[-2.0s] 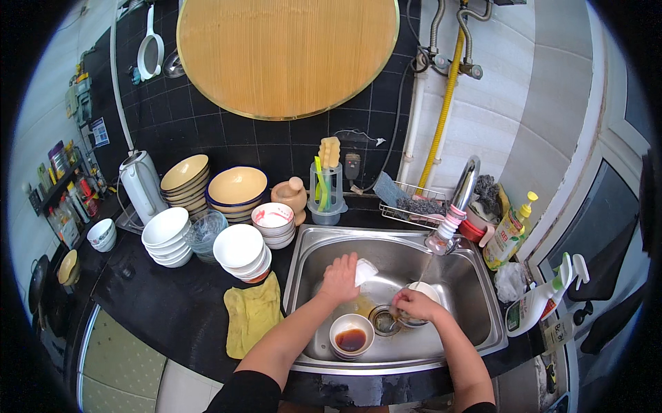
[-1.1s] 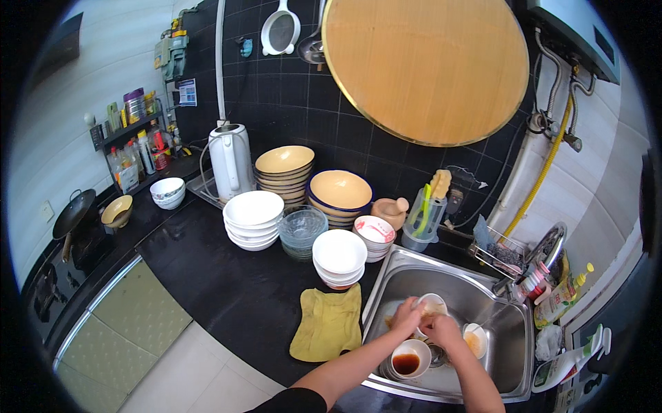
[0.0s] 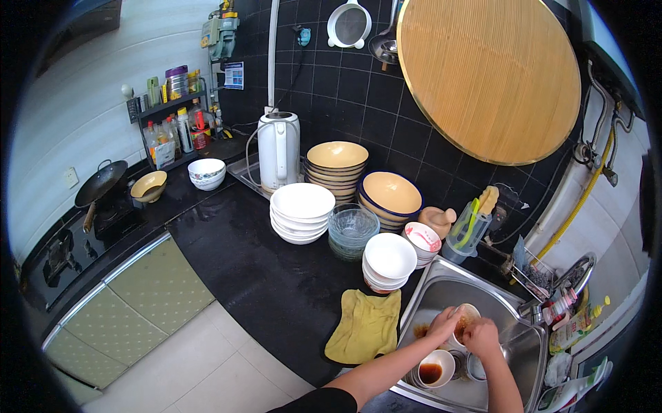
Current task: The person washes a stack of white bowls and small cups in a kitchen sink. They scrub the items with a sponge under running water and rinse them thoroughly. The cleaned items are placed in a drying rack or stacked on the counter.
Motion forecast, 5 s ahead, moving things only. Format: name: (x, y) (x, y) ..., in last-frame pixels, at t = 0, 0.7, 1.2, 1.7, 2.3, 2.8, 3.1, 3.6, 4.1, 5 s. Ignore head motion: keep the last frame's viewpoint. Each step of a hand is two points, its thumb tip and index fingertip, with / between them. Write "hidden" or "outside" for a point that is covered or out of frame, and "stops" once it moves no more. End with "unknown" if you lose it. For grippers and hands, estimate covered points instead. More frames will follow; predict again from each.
white bowl with red base: (465, 323) (466, 318) (461, 335) (467, 326) (467, 332) (471, 326) (464, 311) (468, 332) (477, 327) (497, 334)
dish sponge: (463, 326) (464, 322) (462, 329) (465, 327) (462, 324) (460, 321) (459, 319) (480, 322) (487, 325) (487, 357)
left hand: (462, 306)/(459, 310) (457, 303)/(454, 306) (461, 305)/(465, 313) (463, 306)/(462, 315) (465, 310)/(463, 325) (466, 330)/(472, 318) (454, 325)/(461, 312) (457, 345)/(466, 337) (467, 330)/(474, 317) (480, 354)/(486, 349)
right hand: (468, 333)/(469, 333) (457, 338)/(458, 332) (463, 316)/(466, 313) (443, 348)/(459, 334) (489, 317)/(476, 321) (482, 323)/(478, 319) (455, 326)/(455, 321) (475, 317)/(472, 312) (495, 306)/(478, 306) (497, 343)/(488, 339)

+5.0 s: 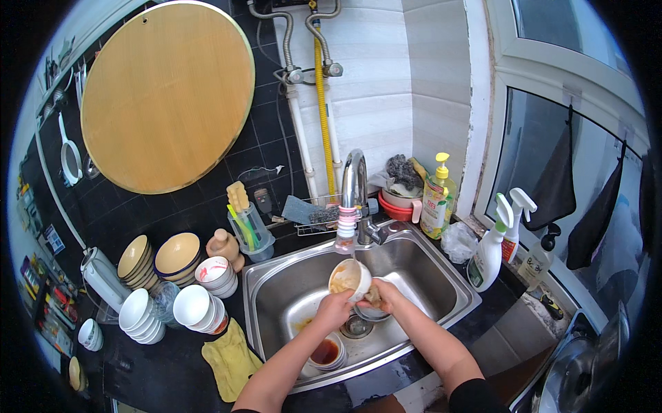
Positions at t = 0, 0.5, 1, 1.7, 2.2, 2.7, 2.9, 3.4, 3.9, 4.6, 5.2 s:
white bowl with red base: (350, 280) (374, 289) stops
white bowl with orange print: (327, 351) (327, 351) (327, 351) (317, 347) (322, 310) (330, 311) (333, 309) (338, 316) (327, 303) (335, 306) (318, 297)
dish sponge: (372, 295) (373, 298) (374, 301) (375, 322) (370, 316) (350, 300) (336, 306) (333, 303) (320, 321) (351, 292) (334, 287)
left hand: (353, 305)/(354, 297) (368, 307)/(374, 304) (328, 309)/(321, 310) (300, 344)/(302, 347) (318, 310)/(305, 291) (319, 310)/(307, 299) (321, 301)/(320, 300) (322, 298)/(330, 299) (308, 297)/(312, 295) (314, 295)/(334, 303) (324, 303)/(321, 292)
right hand: (368, 280)/(357, 284) (394, 269)/(392, 269) (368, 283)/(365, 285) (357, 314)/(359, 314) (355, 310)/(355, 305) (354, 308)/(348, 295) (344, 310)/(339, 304) (337, 307)/(336, 307) (325, 331)/(317, 318) (335, 294)/(334, 296) (334, 298)/(334, 290)

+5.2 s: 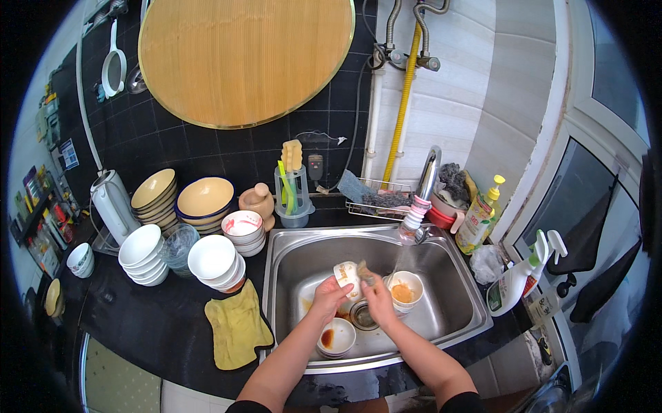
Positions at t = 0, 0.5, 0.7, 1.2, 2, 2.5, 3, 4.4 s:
white bowl with orange print: (348, 280) (375, 288) (363, 278) (376, 280) (405, 286) (401, 288) (413, 286) (413, 286)
small white bowl: (336, 336) (336, 336) (336, 336) (336, 336) (336, 336) (335, 335) (352, 328) (358, 298)
dish sponge: (366, 274) (385, 272) (392, 273) (408, 276) (430, 279) (409, 275) (371, 322) (354, 301)
left hand: (352, 287)/(352, 275) (366, 297)/(369, 288) (364, 297)/(365, 289) (362, 291)/(365, 288) (326, 322)/(329, 318) (324, 322)/(326, 322) (331, 321)/(333, 322) (345, 284)/(346, 287)
right hand: (364, 284)/(364, 276) (387, 266)/(372, 268) (380, 269)/(358, 278) (387, 282)/(392, 280) (423, 280)/(434, 283) (400, 276)/(411, 277) (362, 321)/(368, 308) (353, 313)/(352, 310)

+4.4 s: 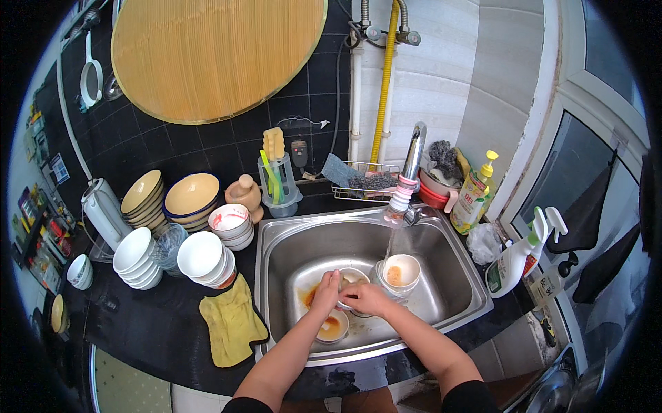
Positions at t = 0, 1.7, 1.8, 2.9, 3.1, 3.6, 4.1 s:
small white bowl: (352, 286) (365, 280) (365, 281) (358, 267) (376, 265) (400, 270) (401, 267)
dish sponge: (349, 288) (380, 251) (379, 252) hidden hidden (421, 259) (425, 253)
left hand: (339, 272)/(341, 275) (357, 289)/(362, 277) (358, 289)/(362, 276) (358, 294)/(365, 289) (361, 283)/(366, 276) (321, 318)/(315, 311) (314, 314)/(315, 308)
right hand: (349, 301)/(347, 298) (381, 254)/(380, 254) (378, 256)/(378, 255) (370, 269)/(371, 270) (390, 263)/(390, 267) (420, 262)/(422, 259) (419, 250)/(427, 249)

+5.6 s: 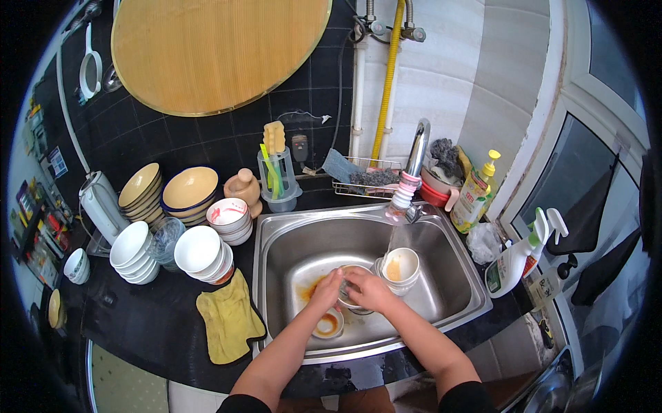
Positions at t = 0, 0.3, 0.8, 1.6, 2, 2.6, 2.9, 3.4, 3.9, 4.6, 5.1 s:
white bowl with red and black print: (353, 286) (346, 279) (340, 289) (348, 282) (362, 282) (352, 263) (378, 255) (398, 263) stops
small plain white bowl: (328, 323) (328, 323) (328, 323) (328, 323) (328, 323) (328, 323) (328, 323) (328, 323) (335, 319) (341, 282) (345, 280)
dish sponge: (348, 284) (347, 291) (346, 283) (345, 268) (373, 260) (391, 255) (400, 253) (414, 249) (418, 248) (355, 280) (341, 291)
left hand: (340, 270)/(345, 272) (331, 267)/(336, 268) (334, 271)/(348, 284) (350, 290)/(352, 281) (358, 293)/(363, 281) (353, 290)/(360, 282) (350, 275)/(353, 265) (318, 314)/(315, 301) (318, 317)/(316, 314) (328, 273)/(329, 277) (332, 268)/(335, 266)
right hand: (350, 287)/(349, 282) (341, 300)/(350, 288) (341, 301)/(347, 287) (347, 283)/(344, 274) (376, 250)/(358, 258) (364, 267)/(370, 262) (396, 255)/(404, 247) (414, 259)/(419, 249) (413, 254)/(423, 250) (357, 285)/(356, 270) (346, 297)/(349, 295)

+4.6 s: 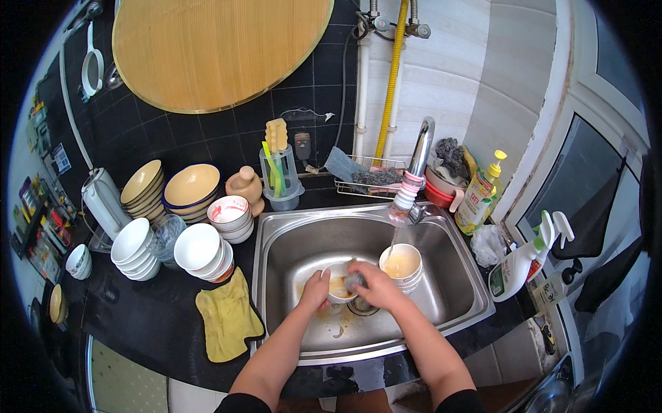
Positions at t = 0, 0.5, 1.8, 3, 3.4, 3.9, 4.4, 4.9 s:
small plain white bowl: (339, 284) (343, 281) (343, 279) (362, 278) (343, 273) (356, 264) (377, 257) (410, 257)
dish sponge: (355, 281) (341, 292) (339, 292) (383, 251) (336, 268) (369, 252) hidden hidden
left hand: (328, 273)/(330, 277) (332, 268)/(335, 266) (329, 267)/(329, 264) (352, 291)/(359, 276) (350, 285)/(350, 273) (357, 282)/(359, 271) (370, 279)/(375, 272) (379, 260)/(367, 239)
right hand: (357, 286)/(356, 271) (345, 298)/(348, 296) (340, 297)/(345, 292) (384, 250)/(374, 251) (342, 280)/(342, 272) (371, 254)/(358, 254) (377, 257)/(378, 253) (401, 255)/(403, 255)

